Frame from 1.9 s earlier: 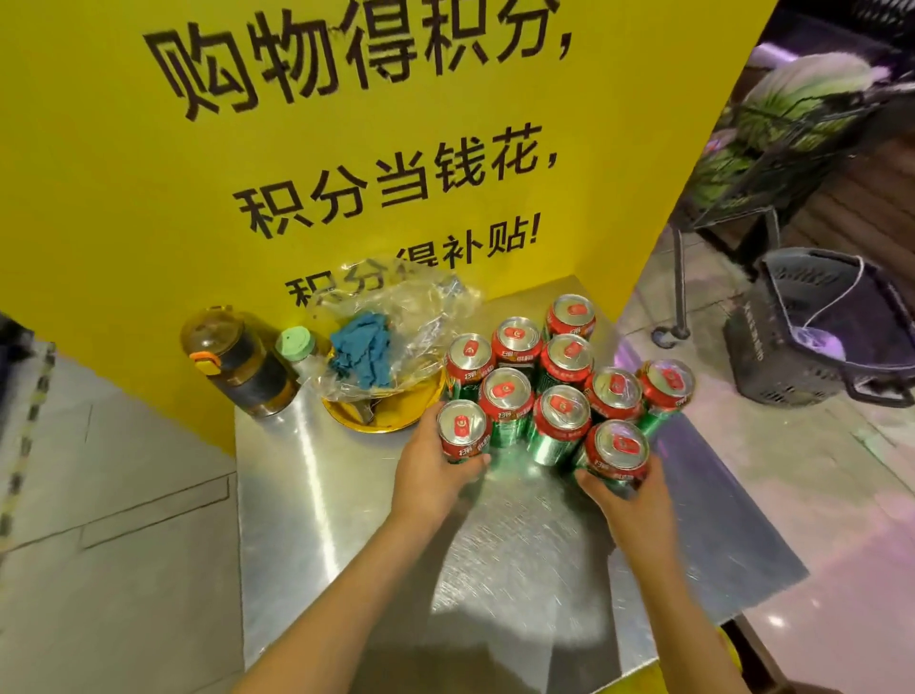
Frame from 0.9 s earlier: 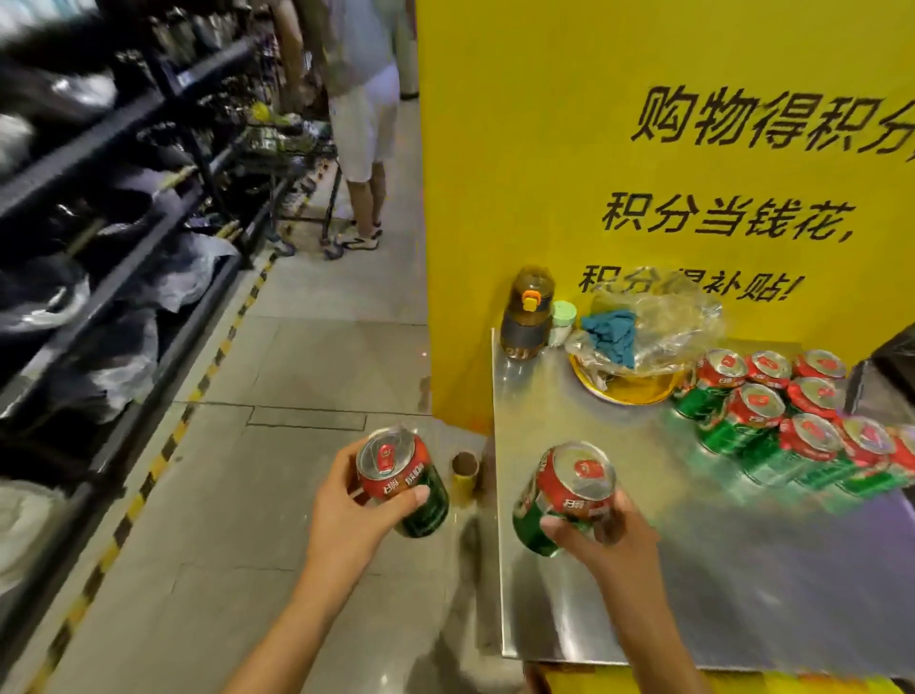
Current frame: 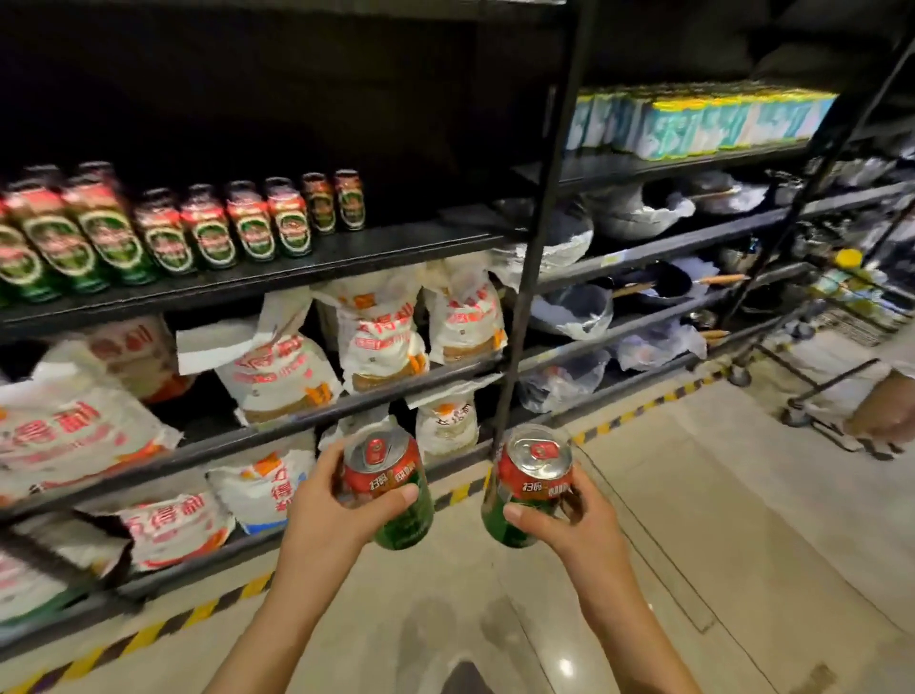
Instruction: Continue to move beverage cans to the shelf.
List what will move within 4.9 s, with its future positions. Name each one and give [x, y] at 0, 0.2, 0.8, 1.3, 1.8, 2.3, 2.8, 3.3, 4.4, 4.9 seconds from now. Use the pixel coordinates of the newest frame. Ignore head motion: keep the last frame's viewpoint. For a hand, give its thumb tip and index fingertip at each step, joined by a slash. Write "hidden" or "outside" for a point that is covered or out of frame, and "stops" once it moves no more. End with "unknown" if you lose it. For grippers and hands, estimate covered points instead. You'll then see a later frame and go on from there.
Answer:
green and red beer can: [387, 486] [371, 390] [316, 265] [323, 216] [329, 207] [334, 217] [334, 225] [335, 223] [334, 213] [335, 221]
green and red beer can: [528, 485] [486, 379] [398, 256] [378, 224] [368, 211] stops
left hand: [417, 491]/[382, 439] [396, 394]/[363, 356] [332, 264]/[306, 246] [339, 218]/[317, 199] [349, 211]/[324, 192] [355, 223]/[315, 206] [349, 240]/[317, 224] [348, 238]/[322, 223] [350, 223]/[320, 211] [351, 233]/[321, 220]
right hand: [500, 520]/[534, 460] [463, 409]/[486, 361] [383, 274]/[397, 246] [367, 238]/[377, 216] [359, 223]/[364, 202] [361, 227]/[370, 205] [363, 237]/[375, 209] stops

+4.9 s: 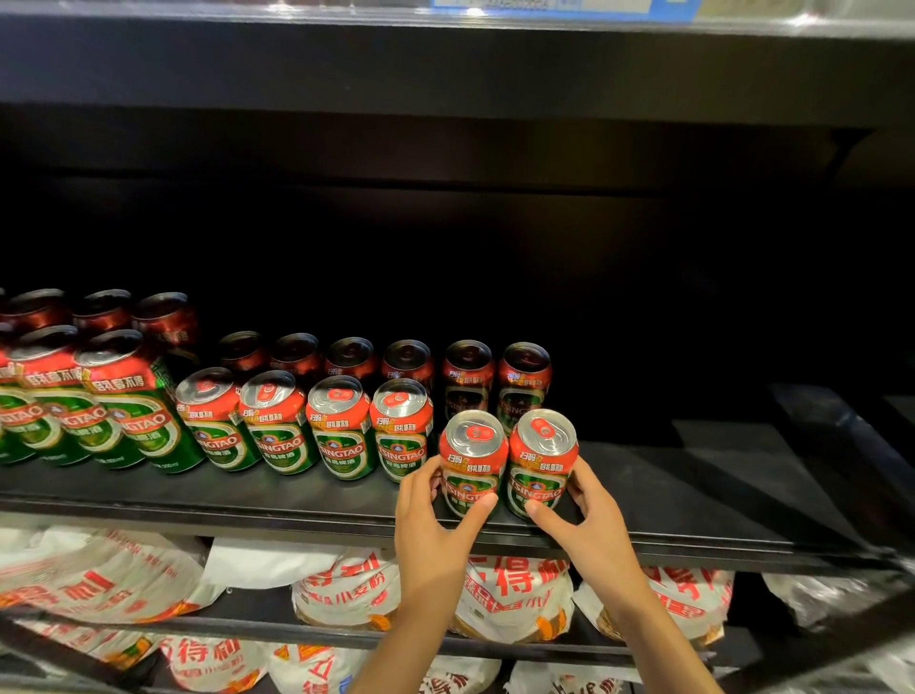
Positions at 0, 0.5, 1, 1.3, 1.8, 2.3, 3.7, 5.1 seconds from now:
green and red beer can: [472, 462] [468, 461] [465, 449] [465, 444] [464, 435] [465, 432] hidden hidden
green and red beer can: [540, 462] [536, 462] [532, 452] [528, 449] [527, 439] [527, 433] hidden hidden
left hand: [493, 495]/[446, 456] [488, 500]/[443, 453] [481, 487]/[442, 458] [480, 479]/[438, 456] [479, 469]/[438, 449] [478, 466]/[442, 450] unknown
right hand: [524, 505]/[549, 450] [523, 508]/[548, 451] [521, 496]/[547, 446] [521, 490]/[548, 440] [520, 481]/[544, 431] [518, 475]/[545, 426] unknown

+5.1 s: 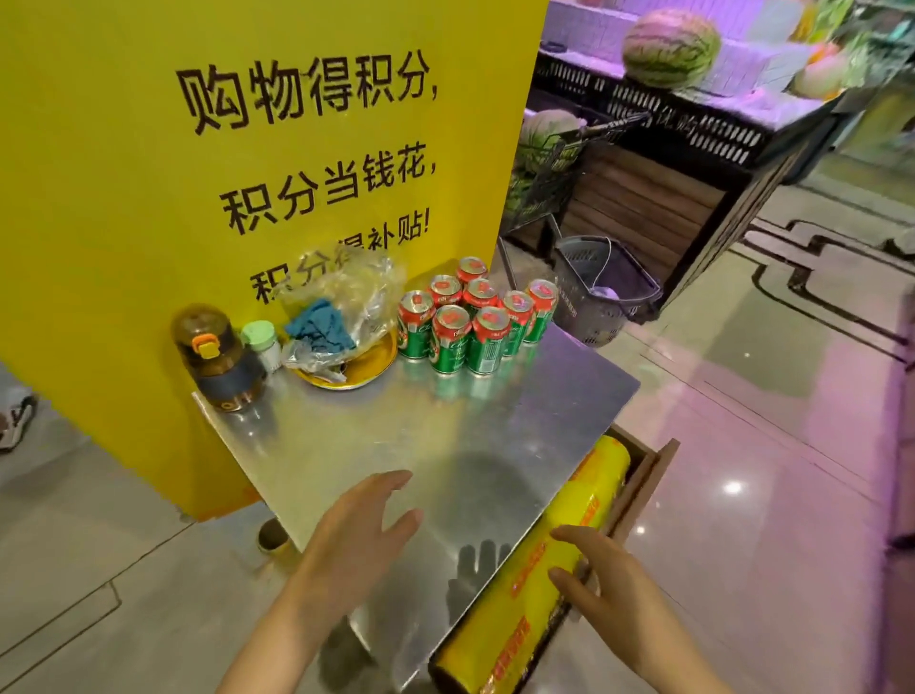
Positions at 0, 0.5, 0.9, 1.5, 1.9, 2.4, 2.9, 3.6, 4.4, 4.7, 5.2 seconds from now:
green and red beer can: [450, 339] [450, 339] [451, 333] [454, 360] [454, 371] [399, 462] outside hidden hidden hidden hidden
green and red beer can: [488, 341] [488, 341] [489, 337] [494, 353] [494, 360] [486, 398] outside hidden hidden hidden hidden
left hand: [421, 500]/[413, 461] [452, 373]/[428, 349] [472, 330]/[438, 303] [476, 359]/[446, 332] [486, 374]/[449, 343] [426, 454]/[379, 438] outside unknown
right hand: [536, 570]/[538, 525] [508, 359]/[514, 315] [490, 339]/[496, 295] [494, 349]/[495, 322] [489, 370]/[487, 335] [485, 417]/[476, 377] outside unknown

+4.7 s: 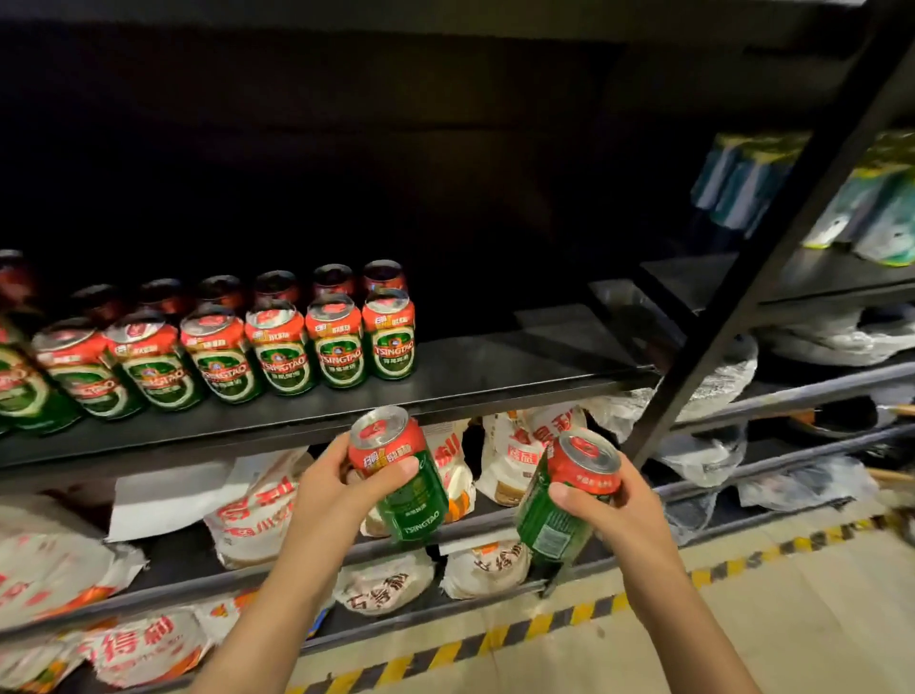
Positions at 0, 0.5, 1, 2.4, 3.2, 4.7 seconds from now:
green and red beer can: [399, 474] [459, 347] [468, 318] stops
green and red beer can: [568, 494] [539, 347] [523, 312] [513, 323] stops
left hand: [420, 463]/[394, 426] [487, 349]/[455, 314] [493, 321]/[464, 296] [476, 345]/[441, 311] [475, 348]/[446, 315] [483, 344]/[451, 314]
right hand: [552, 496]/[565, 442] [522, 356]/[531, 318] [506, 324]/[514, 293] [493, 355]/[515, 308] stops

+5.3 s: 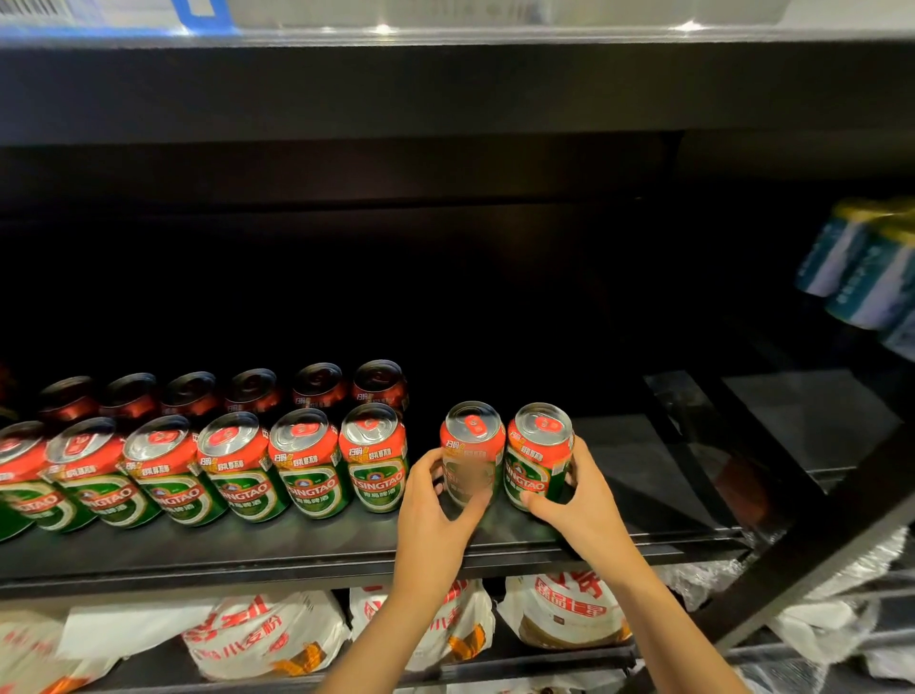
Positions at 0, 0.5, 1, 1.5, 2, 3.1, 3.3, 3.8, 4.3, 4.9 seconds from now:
green and red beer can: [472, 452] [470, 453] [470, 452] [462, 447] [446, 424] [438, 412] [438, 410] [436, 411] [436, 411] hidden
green and red beer can: [538, 455] [537, 457] [536, 454] [527, 447] [506, 428] [492, 409] [494, 407] [495, 409] [495, 409] hidden
left hand: [488, 492]/[451, 447] [489, 495]/[448, 450] [483, 496]/[444, 449] [476, 487]/[430, 453] [459, 458]/[414, 436] [475, 453]/[417, 429] [478, 452]/[417, 428] [415, 505]/[412, 486] [422, 554]/[427, 524] unknown
right hand: [514, 496]/[541, 436] [515, 498]/[543, 433] [516, 498]/[545, 434] [512, 493]/[536, 436] [496, 472]/[512, 429] [481, 451]/[495, 419] [482, 448]/[496, 417] [497, 451]/[532, 401] [524, 538]/[531, 500] unknown

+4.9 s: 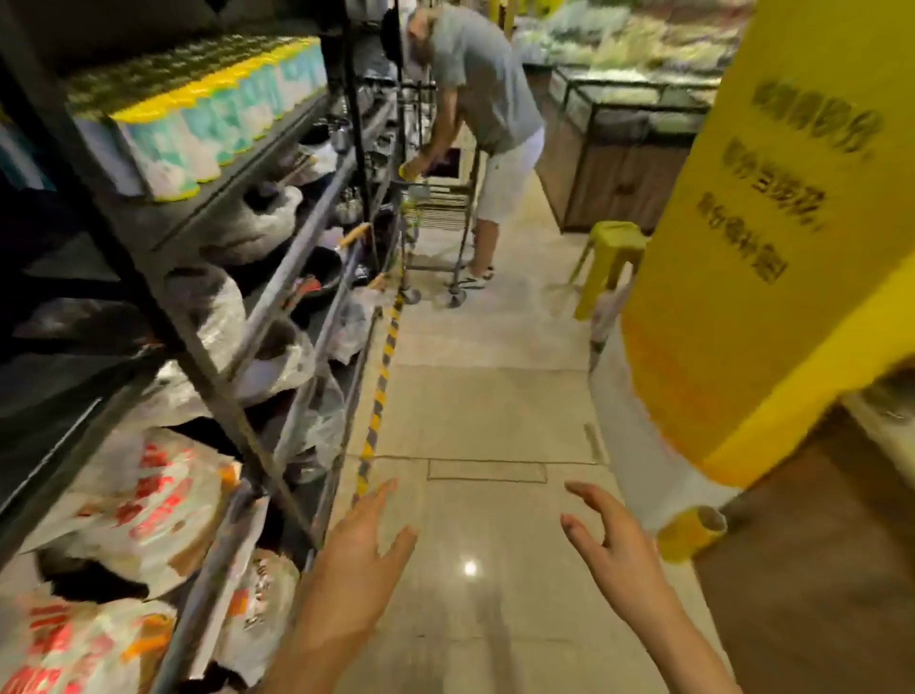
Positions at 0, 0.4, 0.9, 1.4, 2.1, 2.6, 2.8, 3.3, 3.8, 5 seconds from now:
left hand: [417, 517]/[398, 465] outside outside outside outside outside outside outside outside outside
right hand: [560, 515]/[560, 483] outside outside outside outside outside outside outside outside outside

